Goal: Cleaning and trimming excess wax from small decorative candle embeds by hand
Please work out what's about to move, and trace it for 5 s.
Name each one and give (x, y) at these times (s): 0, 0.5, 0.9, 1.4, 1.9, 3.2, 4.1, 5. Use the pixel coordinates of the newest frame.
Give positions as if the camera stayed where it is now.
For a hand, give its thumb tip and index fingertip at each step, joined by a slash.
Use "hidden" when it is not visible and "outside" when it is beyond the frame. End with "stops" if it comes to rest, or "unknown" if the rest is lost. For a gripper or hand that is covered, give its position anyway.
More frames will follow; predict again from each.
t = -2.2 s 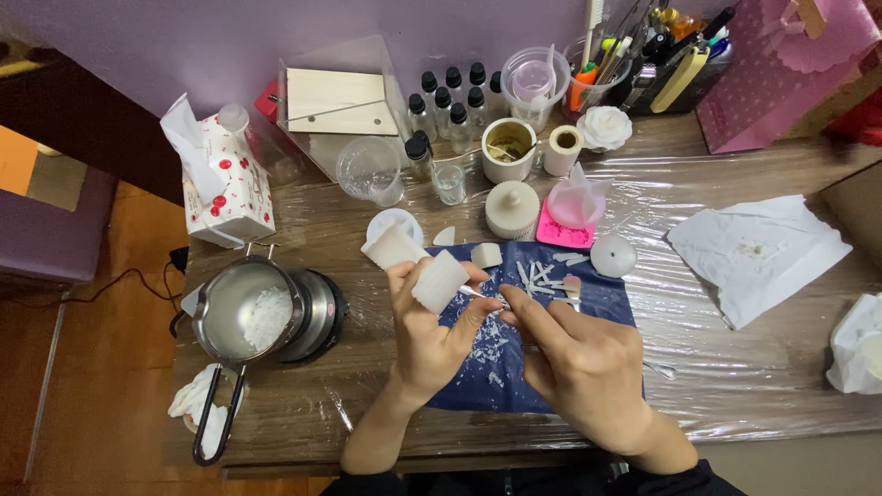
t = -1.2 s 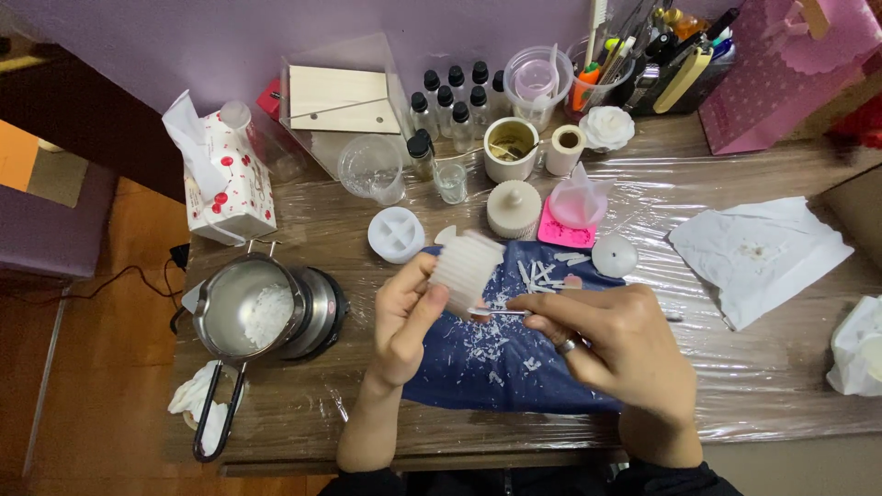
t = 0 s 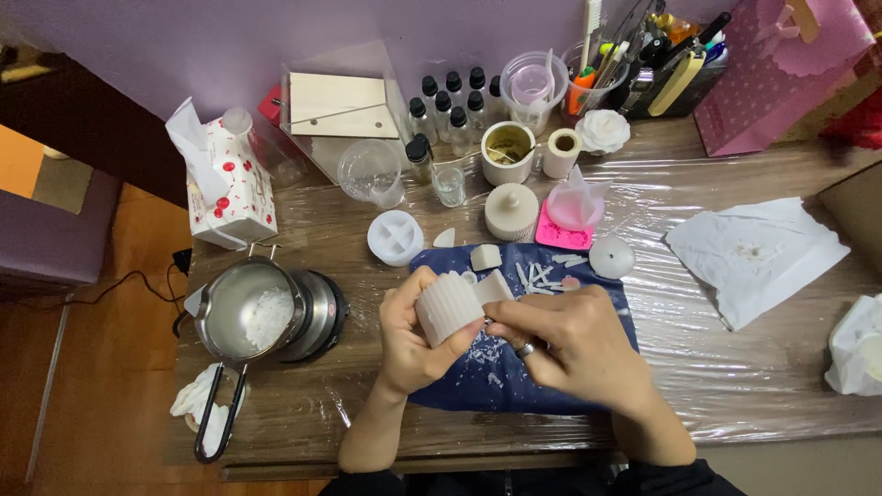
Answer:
thin metal carving tool: (540, 317) (542, 308) (543, 300) (543, 282) (544, 275) (552, 286) (543, 323) (546, 330)
ribbed white wax piece: (448, 309) (470, 307) (474, 299) (513, 276) (514, 269) (448, 271) (454, 298) (455, 312)
curved white wax piece: (493, 289) (447, 332) (442, 330) (456, 294) (487, 293) (483, 286) stops
left hand: (478, 324)/(446, 314) (470, 312)/(450, 319) (495, 331)/(446, 306) (488, 300)/(464, 293) (463, 276)/(461, 272) (451, 279)/(451, 262) (482, 318)/(481, 288) (486, 342)/(482, 294)
right hand: (496, 323)/(493, 339) (498, 308)/(498, 326) (503, 307)/(474, 271) (532, 286)/(504, 255) (523, 281)/(528, 279) (534, 296)/(527, 291) (505, 327)/(492, 314) (508, 332)/(490, 321)

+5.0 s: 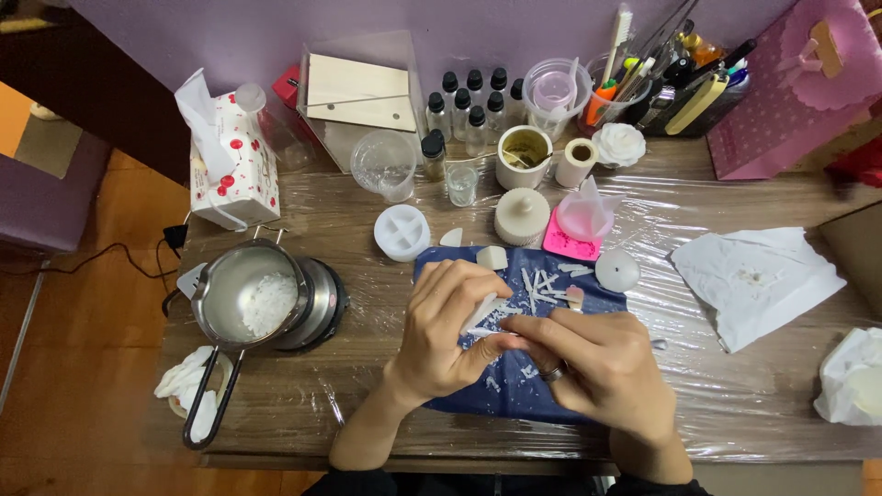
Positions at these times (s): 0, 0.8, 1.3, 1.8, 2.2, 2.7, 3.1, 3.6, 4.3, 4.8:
thin metal carving tool: (565, 338) (569, 335) (578, 335) (583, 347) (585, 353) (584, 357) (584, 361) (583, 363) (580, 360) (576, 357)
ribbed white wax piece: (480, 313) (482, 318) (471, 320) (491, 319) (475, 319) (483, 329) (484, 339) (481, 338) (477, 337) (469, 331)
left hand: (514, 346)/(505, 296) (516, 352)/(509, 306) (526, 336)/(497, 316) (522, 356)/(515, 303) (525, 362)/(493, 320) (528, 361)/(510, 326) (529, 365)/(498, 336) (523, 368)/(488, 330) (523, 377)/(479, 322) (528, 383)/(484, 337)
right hand: (526, 337)/(508, 324) (544, 335)/(511, 323) (547, 334)/(516, 318) (551, 346)/(518, 328) (564, 363)/(518, 338) (555, 360)/(516, 342) (559, 366)/(518, 344) (562, 372)/(514, 350) (559, 367)/(514, 349) (556, 375)/(508, 345)

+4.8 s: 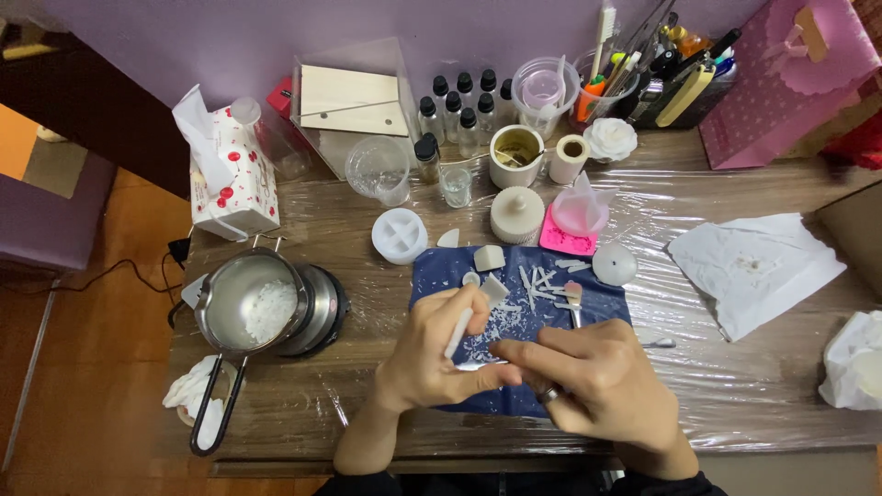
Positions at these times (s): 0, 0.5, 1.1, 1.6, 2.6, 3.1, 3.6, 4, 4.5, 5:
ribbed white wax piece: (458, 332) (463, 344) (464, 346) (461, 353) (460, 351) (449, 325) (465, 337) (464, 346) (459, 341) (457, 330)
left hand: (515, 381)/(473, 337) (514, 372)/(476, 345) (507, 361)/(476, 339) (510, 367)/(473, 342) (503, 345)/(471, 335) (508, 344)/(468, 330) (512, 362)/(477, 342) (512, 371)/(480, 340) (512, 357)/(474, 332) (523, 356)/(474, 339)
right hand: (547, 372)/(498, 344) (543, 363)/(504, 346) (542, 361)/(503, 348) (551, 365)/(504, 344) (541, 347)/(510, 326) (543, 349)/(511, 331) (547, 373)/(501, 344) (551, 376)/(506, 344) (543, 358)/(507, 326) (538, 358)/(510, 332)

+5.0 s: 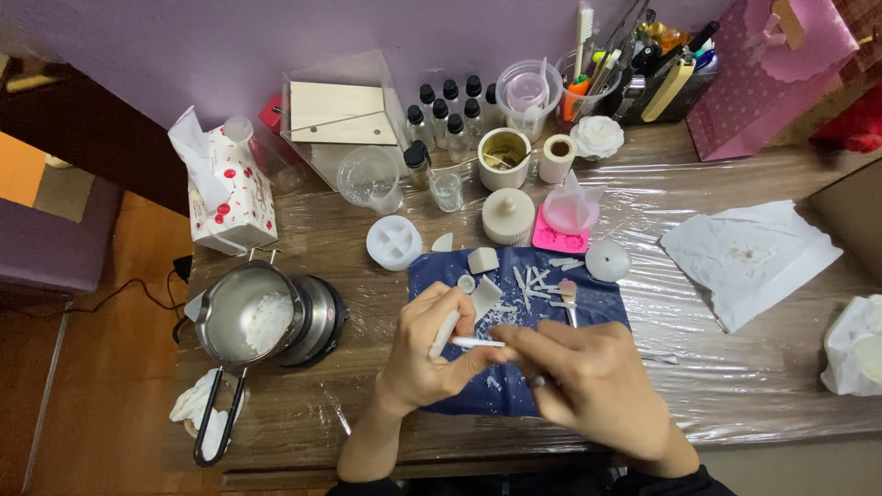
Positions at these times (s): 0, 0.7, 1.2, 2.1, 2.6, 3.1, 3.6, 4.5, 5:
left hand: (508, 356)/(461, 341) (497, 364)/(468, 340) (495, 356)/(469, 335) (493, 342)/(460, 332) (489, 324)/(467, 335) (495, 364)/(469, 342) (491, 366)/(471, 344) (492, 363)/(466, 341) (496, 353)/(462, 340)
right hand: (527, 358)/(497, 333) (529, 365)/(501, 338) (534, 364)/(502, 331) (543, 361)/(500, 326) (536, 344)/(498, 318) (537, 385)/(493, 357) (519, 371)/(490, 351) (537, 369)/(496, 344) (535, 364)/(498, 333)

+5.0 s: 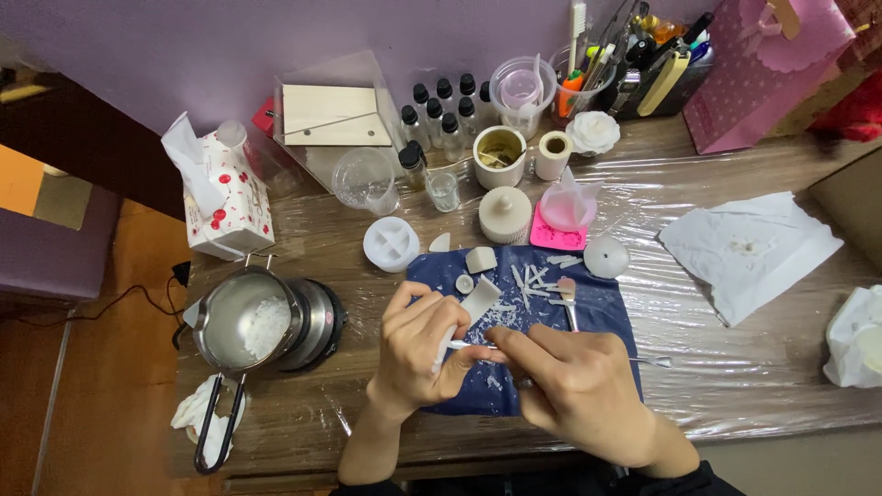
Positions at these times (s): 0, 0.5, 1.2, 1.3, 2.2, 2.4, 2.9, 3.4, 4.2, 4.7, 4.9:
ribbed white wax piece: (444, 349) (442, 344) (442, 341) (440, 341) (448, 310) (451, 311) (458, 325) (453, 334) (449, 331) stops
left hand: (491, 355)/(458, 343) (486, 345)/(460, 334) (482, 335)/(459, 327) (485, 333)/(456, 328) (472, 307)/(491, 302) (471, 309)/(481, 311) (495, 353)/(482, 324) (496, 343)/(471, 336) (483, 333)/(469, 326) (484, 330)/(472, 330) (489, 329)/(476, 326)
right hand: (532, 365)/(495, 334) (537, 358)/(494, 328) (534, 346)/(495, 322) (538, 346)/(499, 316) (517, 344)/(498, 322) (510, 342)/(501, 330) (531, 360)/(507, 348) (534, 352)/(512, 343) (527, 341)/(497, 321) (535, 351)/(498, 320) (540, 354)/(498, 320)

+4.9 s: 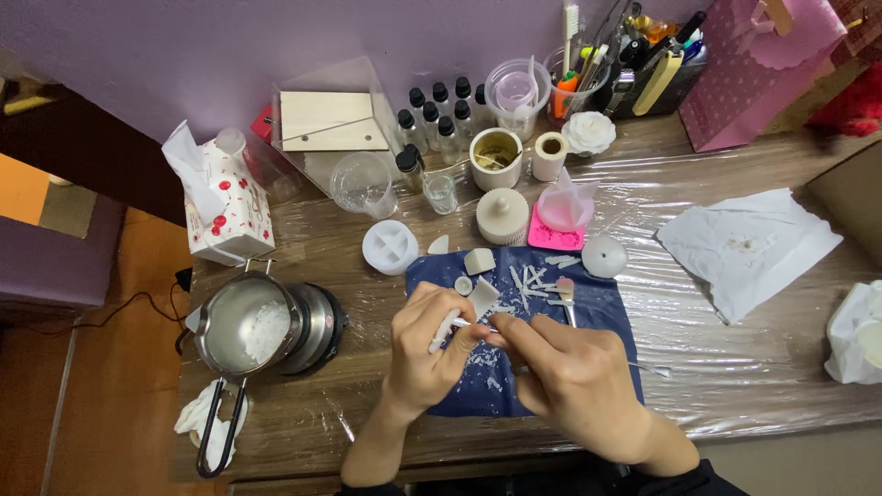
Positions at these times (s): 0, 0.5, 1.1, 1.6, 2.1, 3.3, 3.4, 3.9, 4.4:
thin metal carving tool: (561, 347) (565, 349) (572, 342) (566, 340) (548, 324) (531, 338) (531, 339) (535, 339) (539, 332)
ribbed white wax piece: (444, 331) (445, 336) (444, 335) (447, 345) (438, 318) (434, 340) (436, 341) (442, 347) (445, 352)
left hand: (485, 329)/(473, 326) (489, 331)/(476, 337) (494, 332)/(484, 341) (470, 346)/(468, 346) (428, 316)/(441, 323) (481, 361)/(444, 335) (482, 360)/(445, 334) (484, 363)/(452, 342) (483, 355)/(460, 347)
right hand: (537, 353)/(495, 320) (537, 352)/(502, 333) (524, 344)/(506, 332) (507, 354)/(507, 316) (502, 344)/(502, 341) (503, 344)/(481, 351) (503, 346)/(483, 351) (512, 346)/(487, 352) (510, 336)/(488, 342)

